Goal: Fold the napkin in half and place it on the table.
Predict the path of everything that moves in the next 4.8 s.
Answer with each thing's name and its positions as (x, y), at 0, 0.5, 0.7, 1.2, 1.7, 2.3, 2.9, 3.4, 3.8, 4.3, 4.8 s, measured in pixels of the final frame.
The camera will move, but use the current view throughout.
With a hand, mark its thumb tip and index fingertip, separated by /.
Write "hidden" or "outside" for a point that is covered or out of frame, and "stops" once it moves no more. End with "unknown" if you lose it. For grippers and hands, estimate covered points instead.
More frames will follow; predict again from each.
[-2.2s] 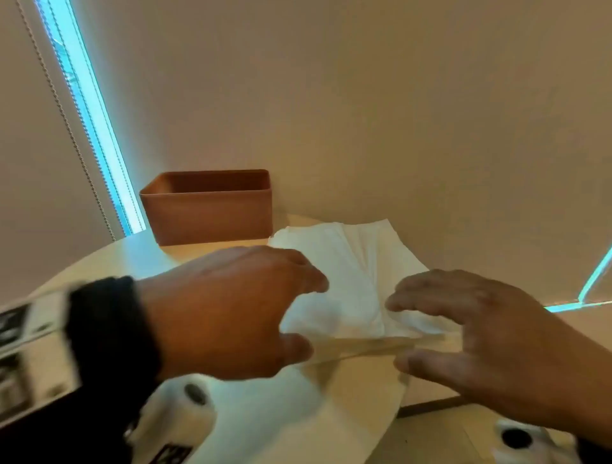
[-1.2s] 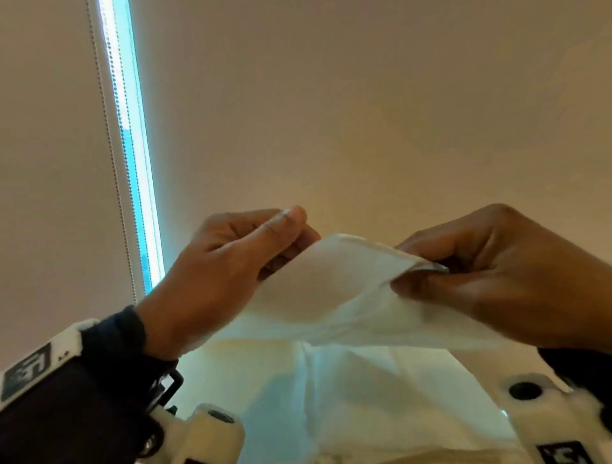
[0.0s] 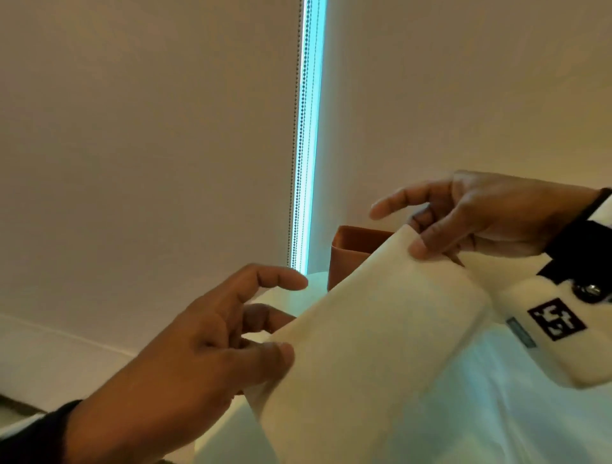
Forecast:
white paper napkin: (373, 344) (280, 413) (280, 417) (292, 382) (307, 342) (307, 342) (307, 342) (307, 342) (307, 342) (307, 342) hidden
white paper napkin: (545, 421) (545, 421) (545, 421) (545, 421) (601, 422) outside outside (525, 237) (406, 258) (305, 314) (276, 401)
left hand: (315, 368)/(313, 300) (232, 399)/(249, 416) (259, 410)/(274, 365) (440, 385)/(437, 368) outside outside outside (421, 288)/(434, 246) (301, 259)/(315, 228) (221, 338)/(223, 312) (248, 426)/(259, 438)
right hand: (419, 264)/(374, 227) (273, 324)/(261, 306) (267, 322)/(263, 300) (435, 231)/(439, 227) outside outside outside outside/(588, 143) (475, 162)/(463, 158) (355, 274)/(319, 240) (277, 317)/(266, 299)

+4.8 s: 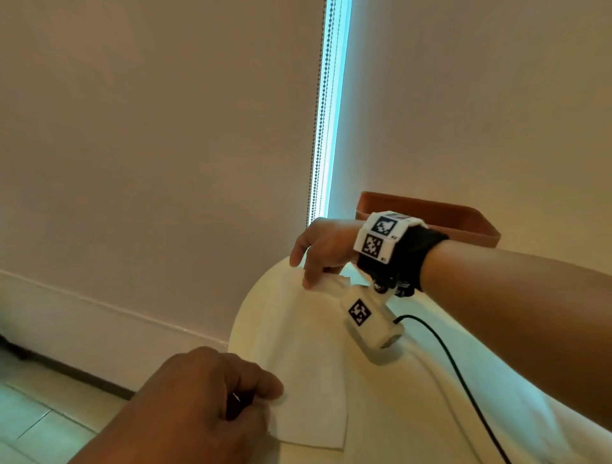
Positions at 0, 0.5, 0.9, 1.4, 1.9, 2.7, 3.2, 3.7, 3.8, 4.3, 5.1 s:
white paper napkin: (304, 364) (297, 367) (326, 341) (368, 305) (368, 305) (368, 305) (368, 305) (368, 305) (368, 305) hidden hidden
white paper napkin: (545, 421) (545, 421) (545, 421) outside outside outside (539, 196) (402, 258) (371, 271) (302, 366) (328, 315)
left hand: (285, 387)/(300, 399) (321, 399)/(311, 379) outside outside outside (587, 220)/(551, 199) (391, 194)/(398, 160) (270, 265)/(297, 241) (241, 290)/(283, 258) (281, 411)/(295, 414) (275, 377)/(290, 343)
right hand: (302, 283)/(289, 265) (300, 282)/(320, 270) (609, 218)/(610, 214) outside outside outside outside/(579, 93) (479, 134)/(455, 173) (430, 198)/(413, 195) (294, 285)/(280, 264) (330, 249)/(339, 241)

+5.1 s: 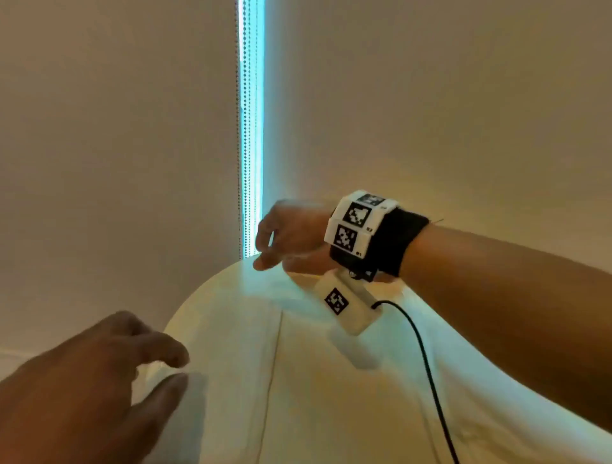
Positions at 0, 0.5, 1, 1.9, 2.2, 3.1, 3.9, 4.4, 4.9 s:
white paper napkin: (526, 421) (526, 421) (576, 353) (527, 181) (384, 201) (225, 240) (221, 358) (214, 380) (291, 327)
left hand: (191, 402)/(209, 363) (521, 435)/(541, 375) (538, 372)/(528, 359) (377, 210)/(378, 177) (227, 210)/(246, 146) (128, 237)/(134, 228) (159, 439)/(166, 424) (160, 419)/(175, 404) (358, 379)/(335, 328)
right hand: (255, 261)/(266, 252) outside/(524, 378) (583, 404)/(583, 406) (570, 25)/(543, 34) (445, 147)/(417, 88) (309, 200)/(286, 183) (234, 274)/(216, 253) (231, 297)/(235, 284) (356, 221)/(364, 219)

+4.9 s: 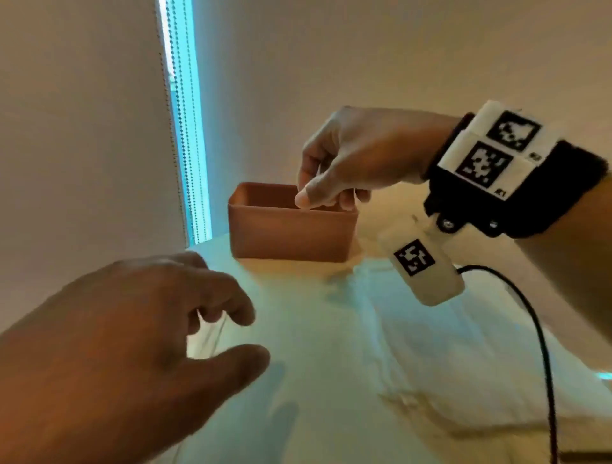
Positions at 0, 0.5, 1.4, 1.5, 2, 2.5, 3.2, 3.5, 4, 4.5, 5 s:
white paper napkin: (469, 344) (486, 330) (498, 171) (478, 117) (282, 142) (189, 219) (137, 366) (136, 371) (147, 371) (205, 309) (205, 309)
left hand: (279, 370)/(263, 315) (437, 367)/(467, 347) (413, 177)/(379, 125) (348, 174)/(330, 118) (202, 186)/(226, 177) outside/(74, 220) (66, 401)/(77, 362) (3, 415)/(48, 396) (78, 405)/(90, 366) (286, 403)/(276, 328) (534, 445)/(553, 383)
right hand: (293, 197)/(302, 196) (510, 432)/(459, 353) (480, 159)/(474, 164) (497, 76)/(467, 84) (359, 103)/(331, 111) (309, 134)/(300, 157) (168, 281)/(158, 269) (168, 284)/(165, 269) (186, 296)/(189, 279) (307, 185)/(316, 181) outside/(487, 372)

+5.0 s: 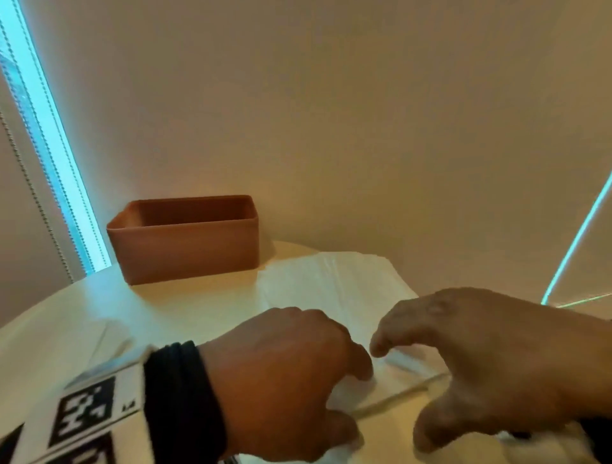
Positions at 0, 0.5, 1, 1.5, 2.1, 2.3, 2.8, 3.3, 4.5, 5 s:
white paper napkin: (349, 301) (364, 296) (295, 103) (203, 181) (52, 238) outside outside outside (3, 332) (3, 332)
white paper napkin: hidden (246, 316) (246, 316) (246, 316) (246, 316) (246, 316) (246, 316) hidden (351, 309) (370, 260)
left hand: (384, 415)/(405, 352) (362, 302)/(361, 284) (185, 208)/(219, 167) (54, 163)/(105, 167) outside outside outside outside (347, 340)/(353, 338) (330, 313)/(329, 273)
right hand: (401, 449)/(352, 355) (372, 282)/(362, 294) (328, 5)/(298, 26) (255, 78)/(216, 107) (181, 216)/(186, 199) (149, 175)/(147, 212) (48, 291)/(23, 268) (40, 346)/(50, 319) (371, 359)/(356, 354) (352, 246)/(368, 249)

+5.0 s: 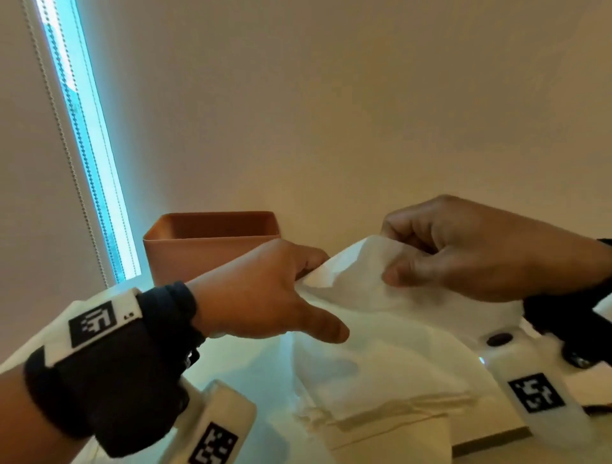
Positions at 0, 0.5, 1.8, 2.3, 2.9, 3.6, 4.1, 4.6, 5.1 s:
white paper napkin: (392, 282) (285, 157) (19, 427) (18, 445) (61, 344) stops
white paper napkin: (382, 364) (382, 364) (382, 364) (382, 364) (382, 364) (380, 323) (381, 264) (314, 174) (176, 218)
left hand: (354, 333)/(353, 294) (179, 205)/(226, 199) outside outside (328, 383)/(338, 314) (363, 342)/(372, 335) (341, 283)/(342, 246) (222, 214)/(269, 192) (77, 182)/(73, 188)
right hand: (376, 269)/(391, 272) (351, 92)/(319, 102) (98, 315)/(67, 298) (70, 344)/(84, 306) (324, 304)/(316, 288) (383, 355)/(375, 360) (382, 257)/(379, 262) (376, 87)/(344, 89) (266, 162)/(251, 163)

